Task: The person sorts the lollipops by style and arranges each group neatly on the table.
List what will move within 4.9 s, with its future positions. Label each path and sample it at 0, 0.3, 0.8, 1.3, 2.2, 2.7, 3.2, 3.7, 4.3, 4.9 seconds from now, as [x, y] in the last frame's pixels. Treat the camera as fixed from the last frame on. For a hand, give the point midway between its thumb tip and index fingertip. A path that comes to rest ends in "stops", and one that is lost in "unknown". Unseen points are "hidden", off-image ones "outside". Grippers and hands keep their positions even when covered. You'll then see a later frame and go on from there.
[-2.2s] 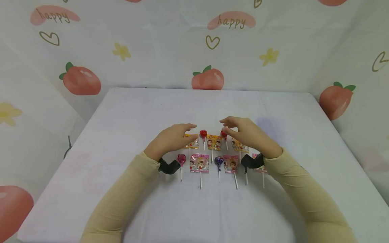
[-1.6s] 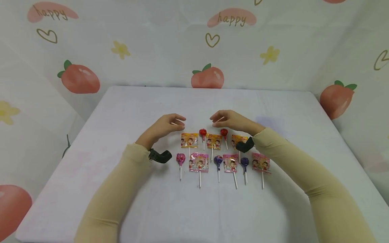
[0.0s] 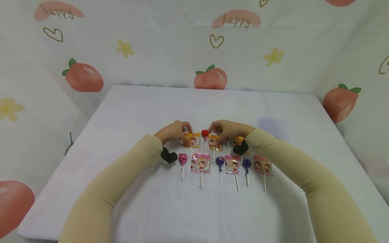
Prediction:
flat lollipop in orange wrapper: [193, 140] [192, 140] [192, 140] [192, 140] [193, 139] [193, 132] [184, 111] [183, 110] [182, 113] [182, 114]
left hand: [189, 140] [189, 139] [188, 140] [189, 139] [189, 139] [191, 130] [182, 107] [179, 105] [176, 108] [176, 111]

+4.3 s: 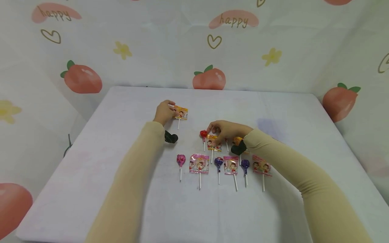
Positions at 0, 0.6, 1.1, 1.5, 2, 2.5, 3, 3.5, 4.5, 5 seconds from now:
flat lollipop in orange wrapper: [214, 144] [214, 144] [214, 144] [214, 142] [214, 138] [213, 131] [214, 121] [211, 106] [194, 113] [193, 115]
right hand: [207, 140] [207, 140] [207, 140] [207, 140] [210, 135] [211, 127] [210, 118] [209, 103] [194, 107] [194, 110]

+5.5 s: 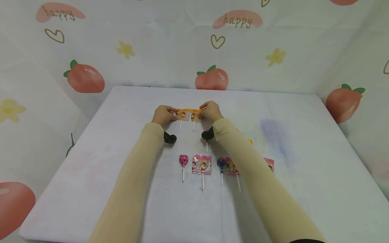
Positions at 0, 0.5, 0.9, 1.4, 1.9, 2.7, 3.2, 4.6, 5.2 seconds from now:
right hand: [197, 112] [197, 112] [197, 113] [197, 112] [194, 98] [237, 107] [242, 130] [241, 145] [243, 140]

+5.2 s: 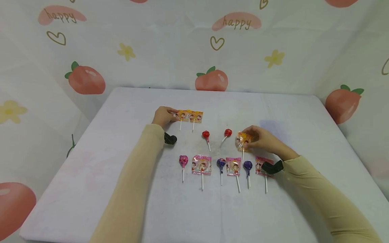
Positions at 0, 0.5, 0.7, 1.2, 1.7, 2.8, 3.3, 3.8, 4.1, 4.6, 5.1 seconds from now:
flat lollipop in orange wrapper: [244, 141] [246, 136] [246, 135] [247, 134] [248, 129] [227, 101] [214, 103] [208, 111] [209, 114] [210, 117] [210, 118]
right hand: [242, 140] [244, 134] [245, 133] [245, 130] [247, 124] [227, 95] [214, 98] [209, 106] [209, 109] [211, 113] [212, 115]

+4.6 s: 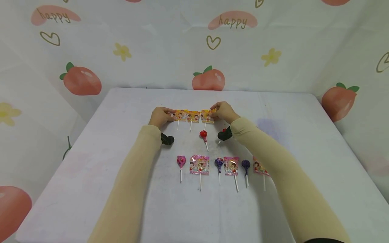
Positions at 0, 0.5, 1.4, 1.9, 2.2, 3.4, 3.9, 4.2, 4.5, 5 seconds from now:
right hand: [209, 113] [209, 114] [208, 115] [210, 112] [214, 101] [264, 123] [266, 146] [263, 157] [261, 162] [258, 167]

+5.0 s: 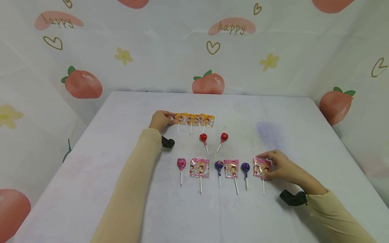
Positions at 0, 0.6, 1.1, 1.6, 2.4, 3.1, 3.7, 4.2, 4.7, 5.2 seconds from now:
flat lollipop in pink wrapper: [262, 167] [263, 163] [262, 157] [260, 152] [249, 106] [226, 108] [220, 121] stops
right hand: [258, 169] [260, 163] [259, 155] [257, 148] [248, 101] [226, 103] [222, 116] stops

